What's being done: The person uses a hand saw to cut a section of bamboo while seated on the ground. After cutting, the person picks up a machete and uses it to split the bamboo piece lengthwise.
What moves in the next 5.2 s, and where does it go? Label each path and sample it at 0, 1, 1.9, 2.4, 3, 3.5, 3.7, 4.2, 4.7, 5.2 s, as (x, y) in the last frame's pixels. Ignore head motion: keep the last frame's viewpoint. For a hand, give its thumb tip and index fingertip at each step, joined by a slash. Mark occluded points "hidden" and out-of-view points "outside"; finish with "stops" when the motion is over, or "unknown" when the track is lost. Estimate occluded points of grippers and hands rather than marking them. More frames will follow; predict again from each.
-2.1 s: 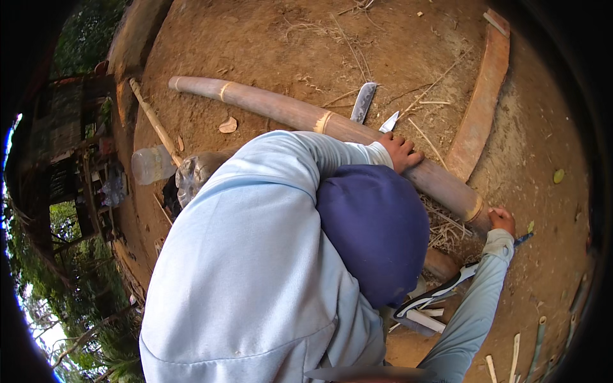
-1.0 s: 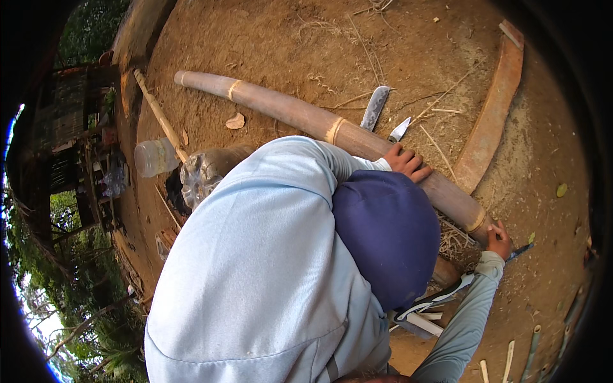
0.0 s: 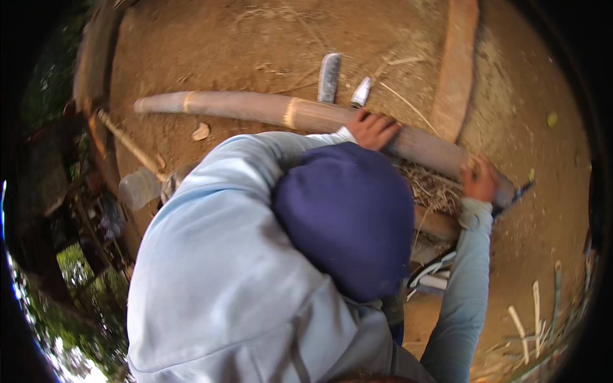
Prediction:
long thick brown bamboo pole: (330, 118) (392, 137) (395, 138) (394, 138) (398, 137) (373, 132) (385, 133) (357, 125) stops
small knife with perforated dark handle: (360, 95) (360, 95) (360, 95) (360, 95) (360, 95) (360, 95) (358, 88) (356, 81) (345, 94) (328, 8)
left hand: (380, 146)/(397, 122) (373, 151)/(393, 121) (375, 152)/(394, 122) (375, 153)/(396, 122) (383, 154)/(395, 119) (350, 95)/(336, 85) (355, 92)/(341, 78) (354, 90)/(342, 76) (347, 84)/(342, 84) outside
right hand: (464, 166)/(473, 157) (456, 170)/(476, 159) (457, 175)/(478, 159) (458, 178)/(479, 162) (454, 182)/(479, 162) (454, 179)/(480, 163) (458, 179)/(485, 170) (453, 196)/(480, 190) (450, 194)/(475, 187) (463, 187)/(482, 181)

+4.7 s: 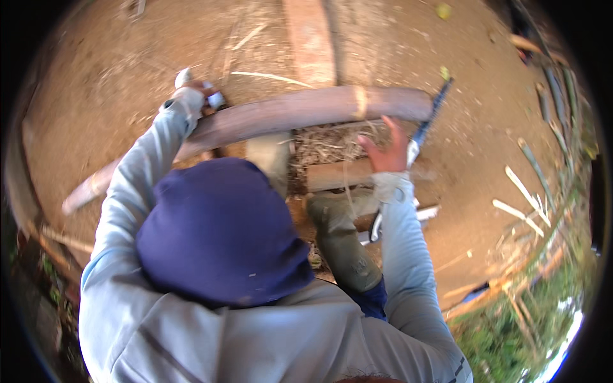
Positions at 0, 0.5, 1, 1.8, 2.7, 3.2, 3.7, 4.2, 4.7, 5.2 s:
long thick brown bamboo pole: (263, 116) (263, 116) (263, 116) (263, 116) (289, 114) (290, 113) (289, 113) (289, 113) (289, 113) (292, 117)
small knife with perforated dark handle: (215, 99) (149, 37) (340, 128) (354, 117) (408, 79) (406, 78) (404, 76) (402, 73) (403, 70) (437, 77)
left hand: (218, 87)/(214, 89) (145, 27)/(148, 27) (345, 116)/(342, 117) (325, 93)/(319, 105) (279, 136)/(282, 93) stops
right hand: (359, 139)/(385, 119) (369, 126)/(388, 109) (358, 147)/(365, 124) (345, 123)/(360, 104) (398, 69)/(400, 73) (395, 68)/(397, 73) (391, 69)/(395, 74) (389, 69)/(393, 73) (390, 67)/(396, 75) (422, 61)/(422, 63)

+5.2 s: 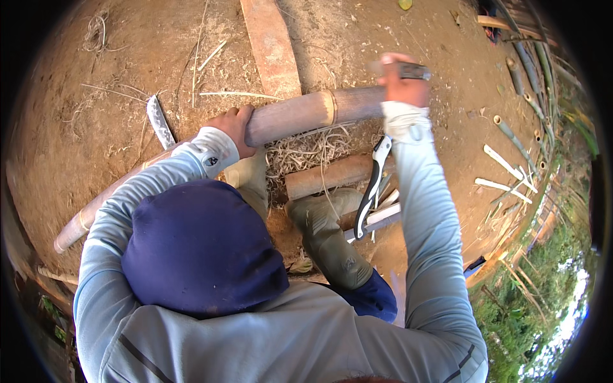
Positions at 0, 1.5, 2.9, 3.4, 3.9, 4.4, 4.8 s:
long thick brown bamboo pole: (263, 124) (262, 122) (271, 152) (266, 143) (253, 126) (280, 121) (272, 117)
small knife with perforated dark handle: (400, 70) (192, 94) stops
hand saw with black and white handle: (381, 150) (381, 147) (402, 145) (397, 144) (390, 142) (382, 139) (369, 134)
left hand: (253, 151)/(249, 110) (251, 142)/(238, 109) (254, 177)/(246, 149) (249, 169)/(251, 135) (236, 150)/(232, 111) (262, 145)/(264, 98) (254, 141)/(257, 96)
right hand: (384, 56)/(384, 58) (368, 173)/(389, 158) (380, 163)/(385, 157) (376, 161)/(381, 155) (369, 163)/(374, 158) (363, 163)/(367, 157) (355, 159)/(360, 146)

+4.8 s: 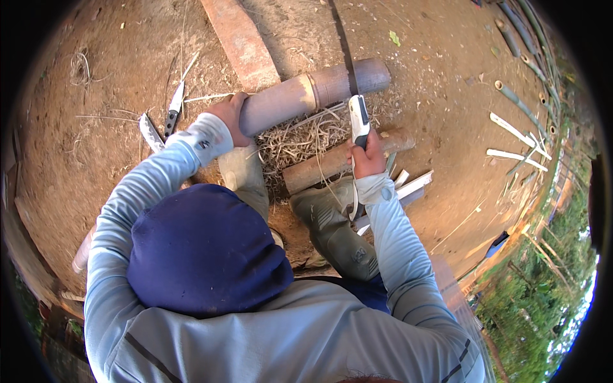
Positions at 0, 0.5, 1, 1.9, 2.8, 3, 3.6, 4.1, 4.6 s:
long thick brown bamboo pole: (255, 113) (243, 99) (278, 88) (282, 90) (244, 61) (246, 60) (251, 65) (255, 71) (255, 72)
hand saw with black and white handle: (358, 114) (344, 125) (352, 147) (340, 123) (302, 86) (302, 86) (307, 97) (314, 111) (316, 104)
left hand: (246, 141)/(243, 96) (234, 124)/(228, 89) (271, 111)/(264, 77) (271, 112)/(265, 81) (240, 80)/(231, 52) (234, 77)/(231, 54) (242, 82)/(235, 60) (250, 98)/(241, 67) (250, 94)/(240, 67)
right hand: (352, 143)/(355, 129) (340, 149)/(350, 133) (352, 173)/(362, 150) (340, 156)/(354, 141) (298, 113)/(313, 100) (302, 116)/(318, 103) (306, 129)/(322, 117) (313, 137)/(325, 126) (316, 139)/(332, 127)

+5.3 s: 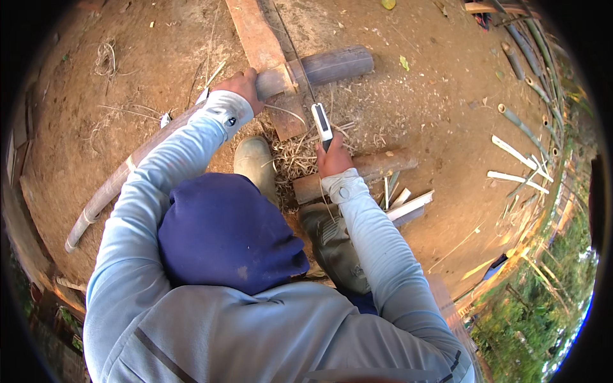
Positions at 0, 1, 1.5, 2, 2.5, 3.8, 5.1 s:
long thick brown bamboo pole: (266, 83) (267, 85) (265, 86) (262, 87) (269, 93) (270, 94) (275, 95)
hand saw with black and white handle: (321, 122) (324, 119) (316, 103) (328, 127) (338, 157) (350, 182) (335, 137)
left hand: (259, 102)/(250, 79) (252, 93)/(246, 82) (255, 98)/(245, 81) (258, 111)/(246, 88) (259, 110)/(247, 89) (258, 112)/(251, 89) (260, 114)/(257, 94)
right hand: (317, 145)/(331, 133) (323, 145)/(336, 140) (316, 133)/(330, 124) (327, 158)/(340, 151) (337, 184)/(350, 174) (341, 188)/(351, 175) (334, 161)/(345, 154)

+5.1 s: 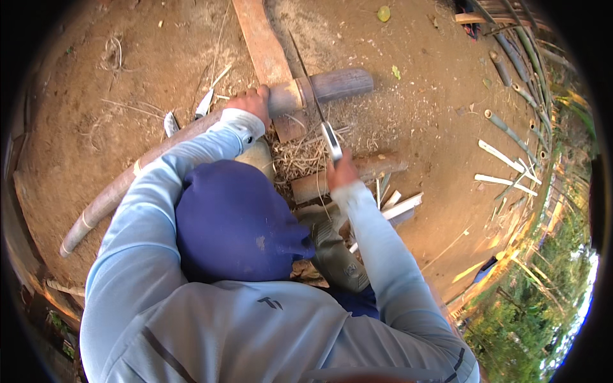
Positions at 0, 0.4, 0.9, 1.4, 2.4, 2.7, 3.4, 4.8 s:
hand saw with black and white handle: (330, 140) (321, 116) (318, 111) (343, 183) (324, 128) (323, 121) (340, 169) (321, 116)
right hand: (330, 163)/(340, 156) (322, 154)/(334, 145) (318, 136)/(331, 127) (337, 196)/(350, 181) (321, 152)/(334, 142) (326, 151)/(337, 142) (332, 173)/(343, 160) (320, 144)/(334, 133)

